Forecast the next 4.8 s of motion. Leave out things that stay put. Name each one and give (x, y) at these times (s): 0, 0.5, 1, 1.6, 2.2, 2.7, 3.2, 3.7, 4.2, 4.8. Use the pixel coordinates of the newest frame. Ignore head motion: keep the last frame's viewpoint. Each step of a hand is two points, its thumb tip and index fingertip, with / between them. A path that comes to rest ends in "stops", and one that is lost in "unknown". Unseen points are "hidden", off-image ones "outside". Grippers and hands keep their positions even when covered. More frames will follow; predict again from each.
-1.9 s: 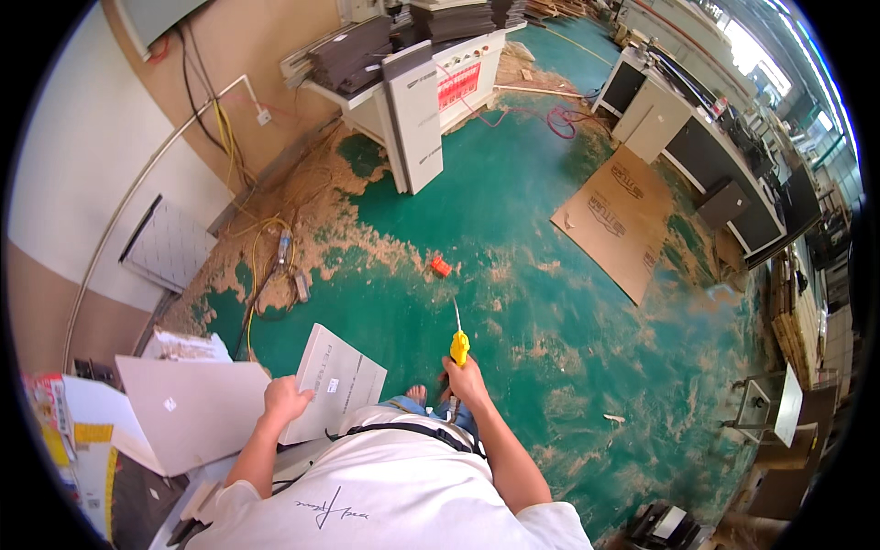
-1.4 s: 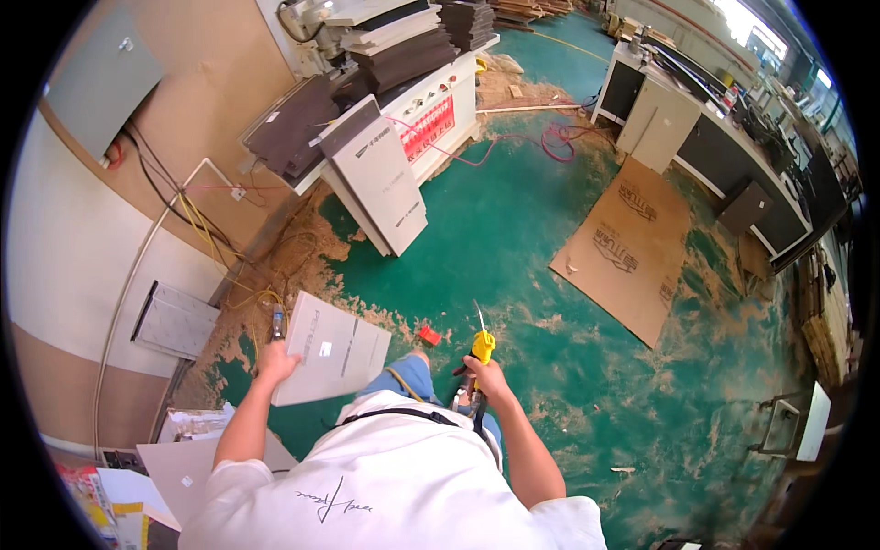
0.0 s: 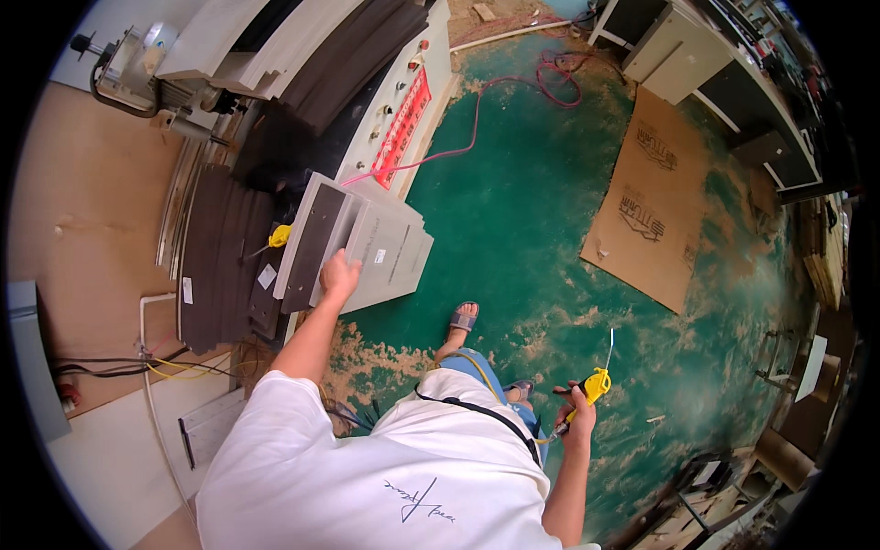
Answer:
yellow air blow gun: (595, 386) (578, 383) (587, 454) (586, 488) outside outside outside outside outside outside
small gray panel with sticker: (382, 256) (374, 259) (426, 335) hidden hidden hidden hidden hidden hidden hidden
left hand: (357, 265)/(347, 255) (362, 279)/(354, 260) (517, 436)/(525, 423) (564, 486)/(567, 478) (581, 524)/(578, 517) outside/(550, 547) outside outside outside outside
right hand: (577, 388)/(572, 383) (554, 392)/(553, 384) (577, 451)/(574, 438) (517, 534)/(519, 526) (444, 531)/(442, 526) outside outside outside outside outside

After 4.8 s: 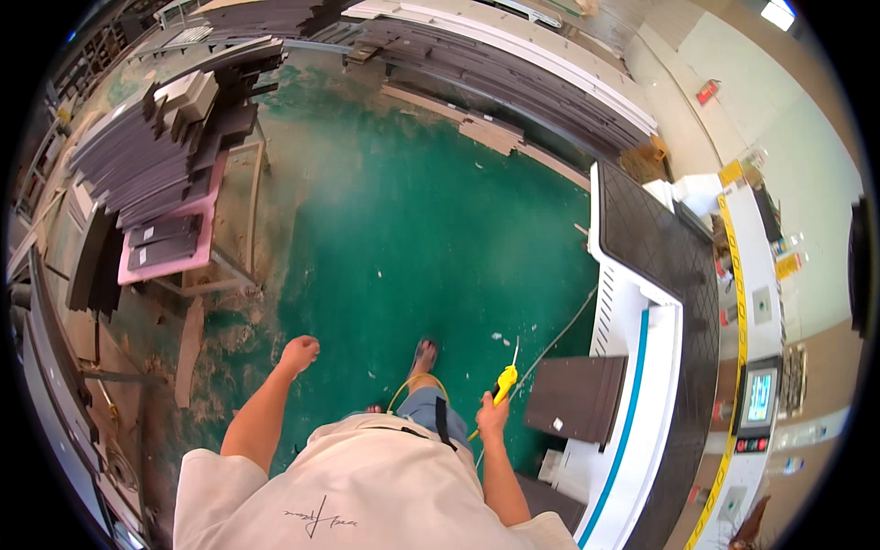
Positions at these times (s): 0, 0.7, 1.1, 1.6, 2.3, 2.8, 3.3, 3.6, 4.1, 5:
yellow air blow gun: (506, 381) (511, 197) (491, 149) (502, 130) (493, 49) (477, 28) (459, 24) (432, 23) (396, 16) (377, 22)
left hand: (314, 348)/(316, 346) (348, 284)/(347, 287) (363, 122)/(362, 128) (378, 121)/(379, 126) (423, 42)/(422, 47) (408, 21)/(408, 25) (388, 17)/(387, 22) (359, 17)/(355, 17) (360, 14)/(357, 14) (352, 13)/(344, 18)
right hand: (487, 392)/(495, 384) (503, 206)/(505, 204) (485, 156)/(486, 159) (499, 133)/(501, 137) (489, 48)/(486, 54) (473, 25)/(471, 31) (457, 23)/(455, 28) (426, 23)/(426, 25) (389, 15)/(389, 19) (373, 21)/(374, 24)

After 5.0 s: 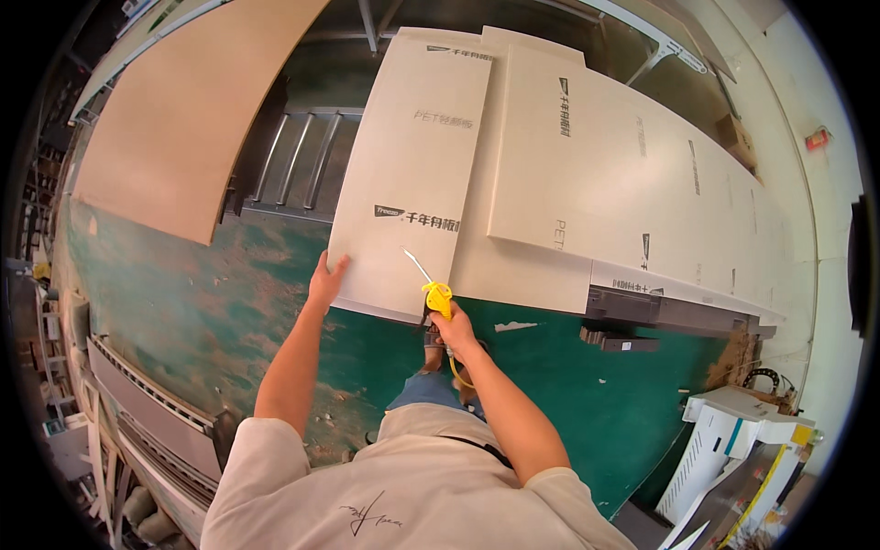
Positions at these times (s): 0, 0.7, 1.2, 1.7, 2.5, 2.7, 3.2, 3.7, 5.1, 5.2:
yellow air blow gun: (439, 298) (444, 284) (451, 387) (429, 413) (575, 467) (610, 469) (679, 465) (700, 446) (745, 392) (739, 419)
long beige PET-printed panel: (417, 165) (407, 158) (403, 242) (392, 264) (550, 334) (610, 350) (696, 359) (720, 357) (743, 301) (735, 326)
bundle of long beige panels: (374, 312) (365, 307) (392, 84) (378, 96) (590, 47) (689, 131) (755, 236) (769, 261) (745, 260) (745, 260)
left hand: (345, 256)/(326, 251) (347, 253)/(344, 240) (345, 347)/(351, 334) (352, 209)/(358, 223) (453, 257)/(480, 261) (542, 289)/(546, 289) (680, 315)/(662, 320) (715, 324)/(701, 329) (732, 390)/(722, 377) (728, 387)/(716, 381)
right hand: (430, 313)/(432, 307) (432, 294)/(432, 297) (437, 395)/(442, 386) (418, 423)/(448, 415) (563, 478)/(588, 461) (600, 481)/(616, 465) (676, 471)/(672, 469) (697, 451)/(690, 452) (737, 396)/(737, 394) (730, 421)/(730, 420)

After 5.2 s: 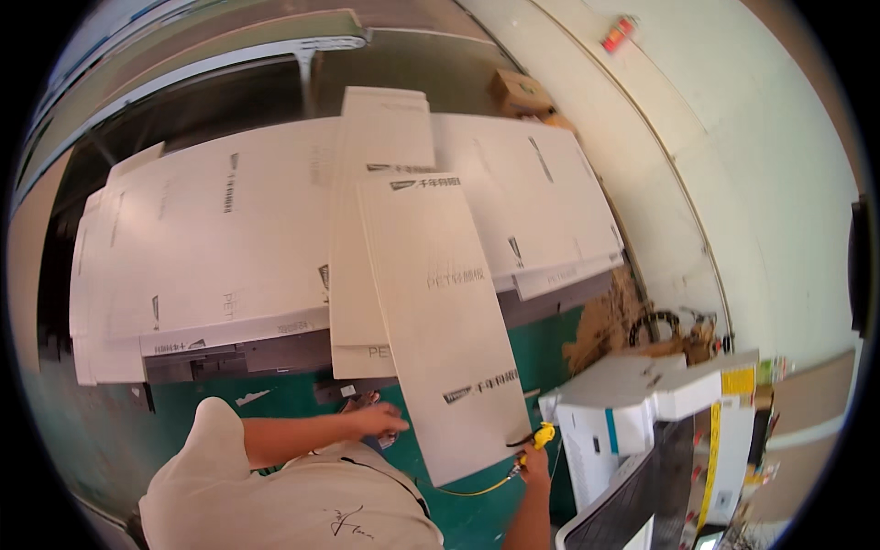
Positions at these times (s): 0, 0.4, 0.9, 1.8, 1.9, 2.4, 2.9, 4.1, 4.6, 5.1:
yellow air blow gun: (543, 436) outside outside outside outside outside (597, 546) outside outside outside
long beige PET-printed panel: (443, 323) (465, 440) (534, 532) (594, 534) (597, 535) (602, 531) (581, 516) (597, 526) (592, 527) (584, 524)
left hand: (407, 422)/(402, 412) (431, 443)/(438, 440) (510, 525)/(516, 518) outside outside (587, 547)/(597, 541) (581, 472)/(574, 460) (592, 528)/(605, 516) (604, 507)/(612, 498) (562, 509)/(579, 497)
right hand: (522, 444)/(525, 441) outside outside outside outside outside (606, 549)/outside outside outside outside

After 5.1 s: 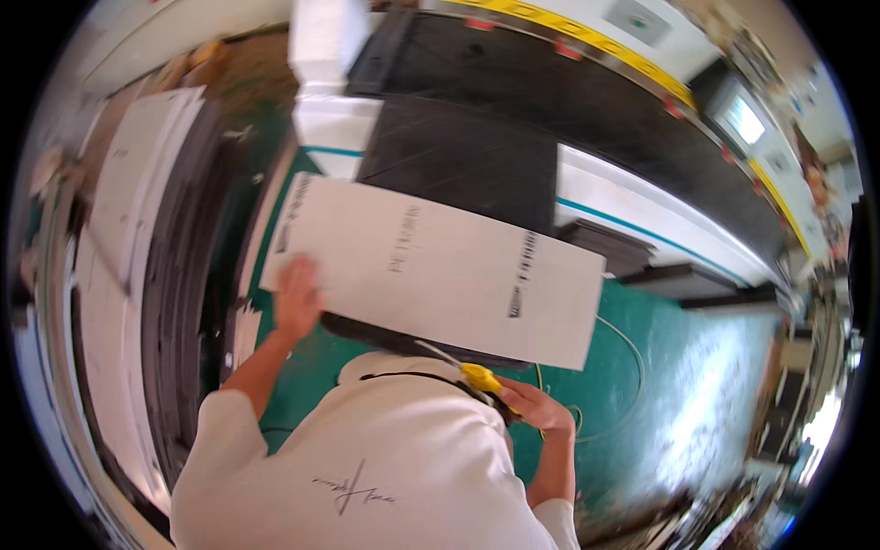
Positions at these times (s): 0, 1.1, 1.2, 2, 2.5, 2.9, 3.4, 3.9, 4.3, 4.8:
yellow air blow gun: (481, 378) (507, 406) (501, 407) (624, 334) (578, 331) (525, 298) (581, 316) (466, 273) (361, 252) (393, 294)
long beige PET-printed panel: (433, 268) (437, 265) (439, 263) (470, 187) (466, 188) (462, 189) (461, 186) (452, 182) (444, 176) (448, 173)
left hand: (318, 295)/(312, 266) (292, 285)/(324, 260) (286, 280)/(321, 256) (517, 174)/(500, 153) (524, 165)/(503, 152) (522, 171)/(502, 154) (520, 166)/(503, 149) (481, 163)/(472, 141) (300, 143)/(289, 121) (309, 133)/(293, 114)
right hand: (503, 387)/(488, 375) (529, 427)/(519, 400) (520, 430)/(505, 400) (608, 348)/(600, 332) (586, 346)/(557, 358) (530, 315)/(522, 311) (576, 325)/(562, 324) (469, 289)/(476, 270) (366, 277)/(369, 242) (401, 313)/(401, 283)

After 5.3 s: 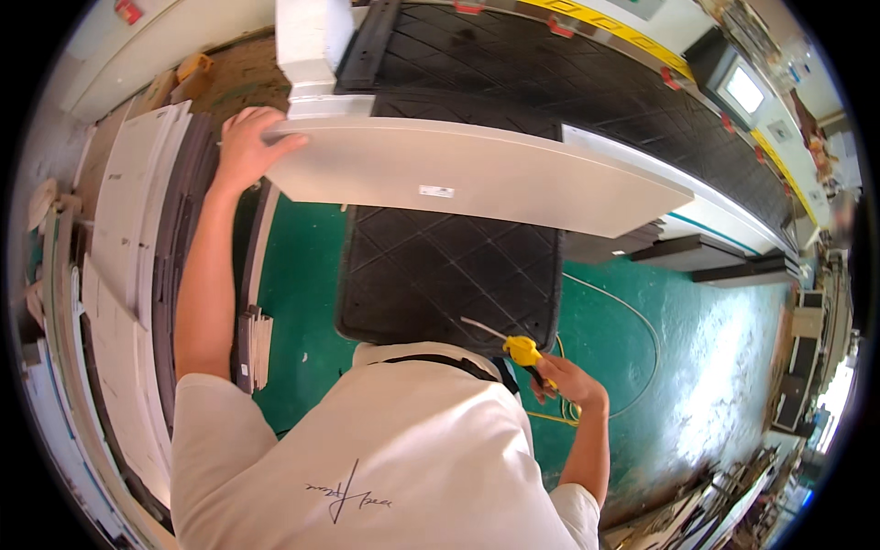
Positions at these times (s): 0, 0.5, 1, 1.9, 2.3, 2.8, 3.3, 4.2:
yellow air blow gun: (524, 352) (577, 384) (590, 306) (274, 276) (297, 347) (319, 320) (472, 223) (474, 206)
long beige PET-printed panel: (461, 168) (470, 222) (445, 275) (465, 267) stops
small dark scraper blade: hidden hidden hidden hidden hidden outside (640, 234) (611, 227)
left hand: (301, 141)/(283, 125) (257, 219)/(270, 190) (296, 310)/(311, 280) (301, 288)/(307, 285) (314, 353)/(311, 353) (339, 331)/(323, 333) (466, 261)/(470, 226) (466, 232)/(471, 209)
right hand: (539, 360)/(531, 372) (594, 395)/(574, 401) (585, 322)/(569, 323) (483, 191)/(480, 179) (679, 24)/(683, 16) outside (638, 227)/(635, 224) (624, 229)/(621, 228)

